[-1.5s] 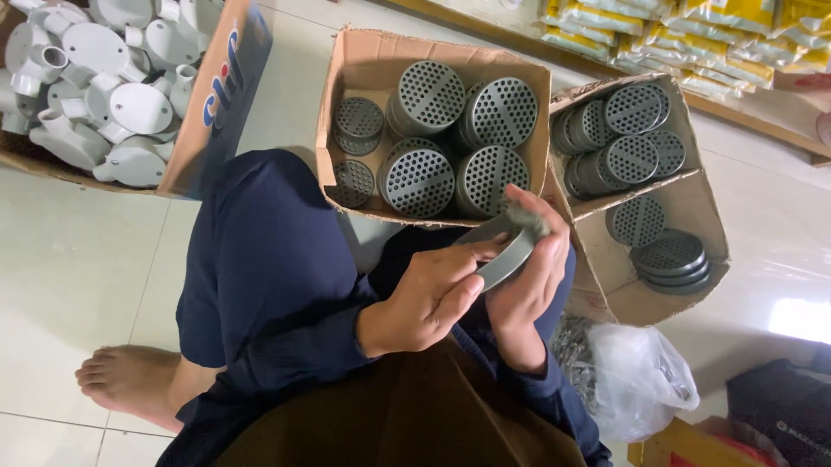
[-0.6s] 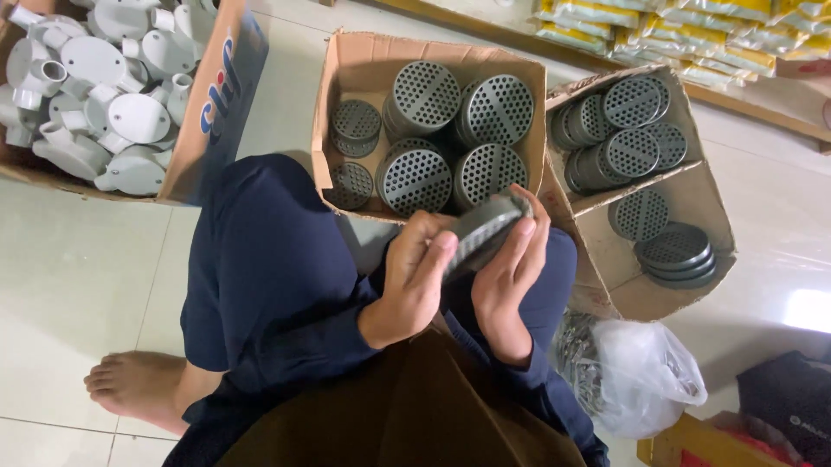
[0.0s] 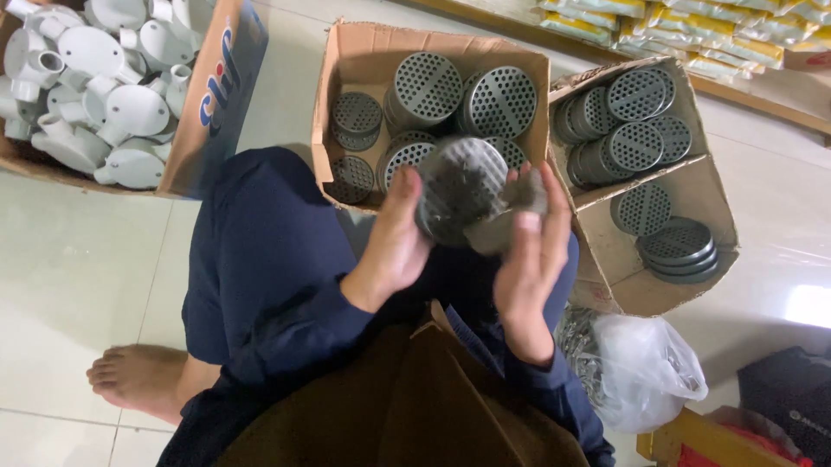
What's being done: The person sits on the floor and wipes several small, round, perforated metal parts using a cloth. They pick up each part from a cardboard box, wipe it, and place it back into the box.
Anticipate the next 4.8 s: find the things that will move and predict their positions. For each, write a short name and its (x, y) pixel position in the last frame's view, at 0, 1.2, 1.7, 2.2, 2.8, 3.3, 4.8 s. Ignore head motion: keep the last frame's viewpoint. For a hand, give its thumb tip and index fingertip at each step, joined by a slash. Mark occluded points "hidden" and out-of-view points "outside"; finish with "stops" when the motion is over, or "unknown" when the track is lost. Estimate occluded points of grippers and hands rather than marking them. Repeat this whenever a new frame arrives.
gray wiping cloth: (509, 214) (526, 210) (475, 228) (463, 222) (436, 241) (435, 250) (491, 209)
round gray perforated cover: (461, 192) (494, 260) (443, 220) (460, 219) (448, 214) (454, 223) (445, 234)
left hand: (407, 169)/(443, 159) (472, 230)/(495, 258) (412, 180)/(453, 182) (433, 191)/(470, 193) (411, 177)/(454, 191) (425, 186)/(464, 190) (419, 190)/(457, 199)
right hand: (532, 211)/(552, 167) (564, 196)/(506, 207) (482, 210)/(498, 190) (456, 232)/(467, 200) (448, 268)/(429, 255) (450, 269)/(433, 245) (496, 241)/(486, 229)

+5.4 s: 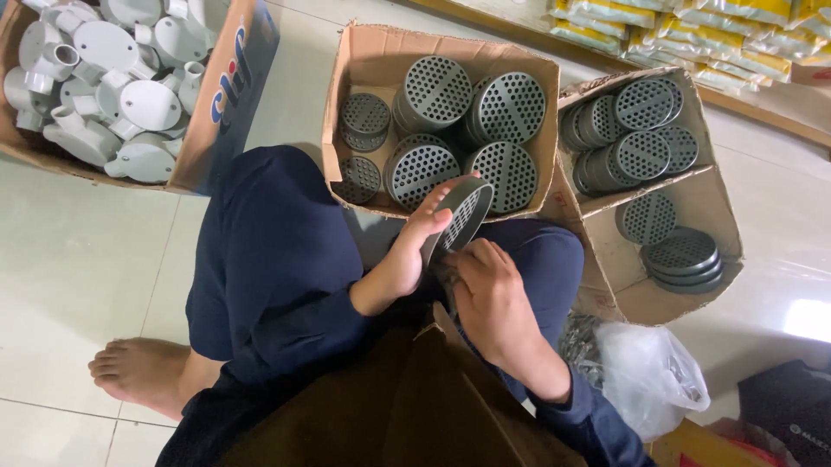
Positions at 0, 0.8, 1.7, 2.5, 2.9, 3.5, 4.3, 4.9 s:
gray wiping cloth: (445, 271) (507, 213) (514, 217) (512, 217) (449, 252) (501, 247) (585, 232) (624, 225)
round gray perforated cover: (458, 222) (476, 232) (472, 229) (466, 223) (429, 139) (446, 88) stops
left hand: (453, 207)/(472, 174) (491, 247)/(493, 187) (484, 261)/(482, 209) (479, 238)/(478, 219) (440, 123)/(424, 117) (472, 117)/(463, 71) (433, 127)/(438, 116) (352, 137)/(355, 117)
right hand: (453, 274)/(449, 266) (493, 220)/(510, 191) (499, 220)/(497, 215) (502, 222)/(516, 212) (457, 247)/(444, 251) (534, 228)/(489, 229) (639, 227)/(660, 216) (622, 222)/(667, 219)

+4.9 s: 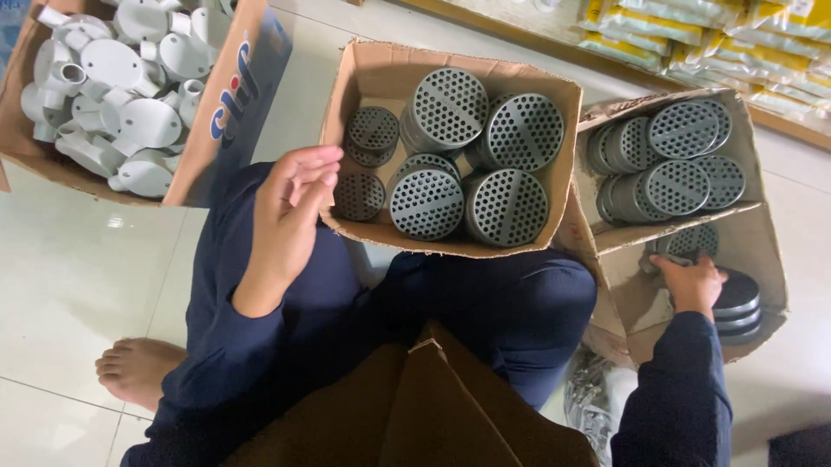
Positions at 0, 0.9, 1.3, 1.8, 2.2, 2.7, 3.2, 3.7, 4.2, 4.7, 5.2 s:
gray wiping cloth: (653, 259) (505, 300) (512, 293) (461, 224) (469, 225) (496, 259) (451, 252) (461, 246) (533, 270) (501, 270) (487, 275)
round gray perforated cover: (687, 243) (493, 249) (431, 222) (447, 262) (447, 259) (449, 251) (445, 275) (454, 274) (468, 269) (481, 296) (457, 276)
left hand: (330, 175)/(336, 153) (460, 212)/(508, 228) (426, 229)/(436, 204) (423, 230)/(478, 242) (416, 227)/(476, 244) (394, 211)/(451, 231) (425, 230)/(474, 257) (430, 238)/(474, 263) (407, 237)/(450, 255) (447, 332)/(490, 324) (442, 319)/(449, 286)
right hand: (650, 257)/(704, 257) (502, 311)/(501, 285) (514, 293)/(519, 253) (454, 260)/(478, 199) (448, 274)/(473, 213) (499, 299)/(475, 273) (451, 270)/(464, 221) (450, 279)/(477, 216) (549, 275)/(543, 244) (539, 293)/(510, 233) (498, 283)/(494, 243)

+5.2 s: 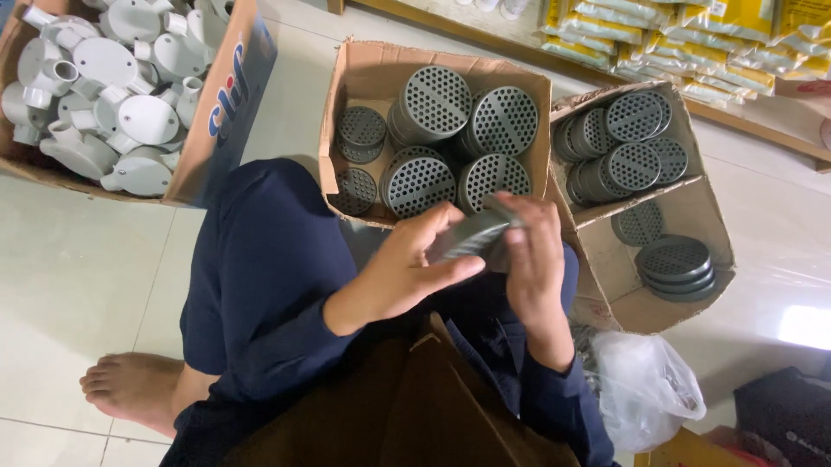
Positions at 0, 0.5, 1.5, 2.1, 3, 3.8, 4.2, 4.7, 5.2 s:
gray wiping cloth: (501, 227) (479, 243) (478, 278) (444, 217) (446, 236) (451, 233) (447, 271) (529, 226) (510, 213)
round gray perforated cover: (473, 235) (459, 212) (443, 210) (460, 232) (464, 229) (471, 243) (459, 225) (460, 232) (470, 246)
left hand: (471, 263)/(468, 241) (434, 207)/(440, 214) (432, 203)/(465, 189) (424, 201)/(467, 210) (433, 208)/(467, 218) (438, 213)/(482, 224) (453, 222)/(476, 172) (451, 236)/(479, 195) (460, 253)/(484, 205)
right hand: (513, 232)/(504, 200) (509, 228)/(509, 198) (444, 284)/(453, 264) (454, 239)/(434, 217) (477, 256)/(465, 239) (461, 248)/(451, 233) (457, 274)/(448, 267) (546, 232)/(559, 197) (499, 225)/(518, 197)

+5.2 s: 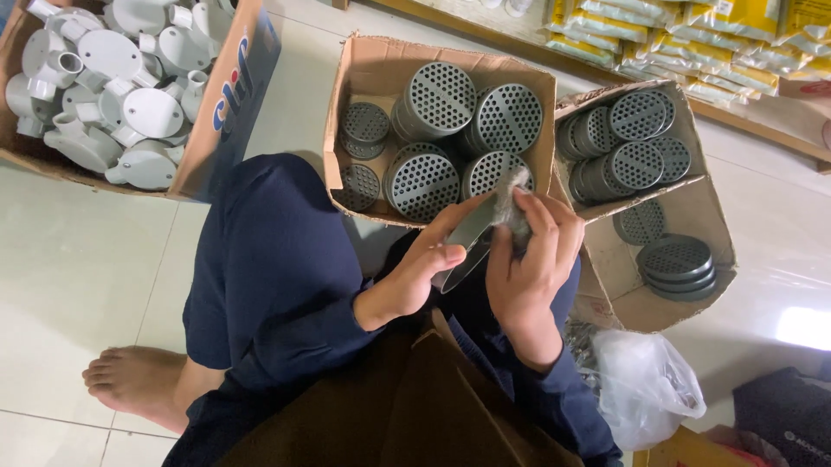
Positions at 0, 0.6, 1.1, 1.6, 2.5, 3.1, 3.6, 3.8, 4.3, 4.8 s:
gray wiping cloth: (513, 208) (515, 206) (493, 219) (430, 265) (510, 273) (700, 261) (724, 268) (715, 250) (531, 238) (545, 223)
round gray perforated cover: (473, 240) (472, 235) (458, 234) (439, 184) (429, 186) (423, 179) stops
round gray perforated cover: (675, 256) (675, 256) (675, 256) (675, 256) (675, 256) (672, 256) (679, 269) (655, 250) (463, 244) (437, 205)
left hand: (463, 247)/(487, 199) (458, 281)/(476, 177) (474, 231)/(471, 209) (423, 190)/(411, 168) (431, 180)/(398, 156) (400, 139)/(385, 119) (376, 153)/(371, 133) (455, 200)/(462, 194) (472, 214)/(497, 257) (452, 185)/(429, 196)
right hand: (502, 219)/(521, 191) (507, 216)/(520, 189) (490, 215)/(497, 197) (426, 241)/(419, 238) (539, 254)/(512, 243) (685, 249)/(714, 269) (708, 267)/(734, 280) (693, 245)/(707, 244) (503, 226)/(512, 212) (551, 231)/(560, 187)

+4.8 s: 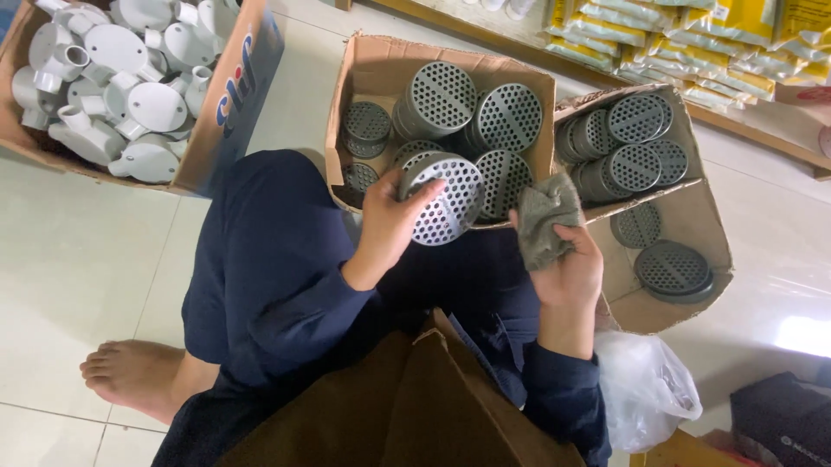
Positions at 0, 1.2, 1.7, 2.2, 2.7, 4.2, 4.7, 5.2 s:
gray wiping cloth: (547, 221) (476, 219) (478, 195) (501, 184) (481, 228) (508, 177) (469, 250) (541, 240)
round gray perforated cover: (441, 200) (460, 201) (468, 225) (477, 214) (479, 198) (482, 203) (504, 157) (476, 161)
left hand: (456, 180)/(433, 192) (414, 173)/(446, 179) (442, 201)/(466, 206) (446, 189)/(472, 195) (429, 175)/(462, 175) (443, 199)/(456, 224) (482, 211)/(470, 204) (460, 215)/(454, 216)
right hand: (552, 228)/(562, 185) (470, 260)/(471, 221) (469, 232)/(484, 173) (499, 215)/(521, 158) (479, 258)/(487, 216) (519, 193)/(507, 164) (486, 205)/(475, 213) (561, 209)/(530, 194)

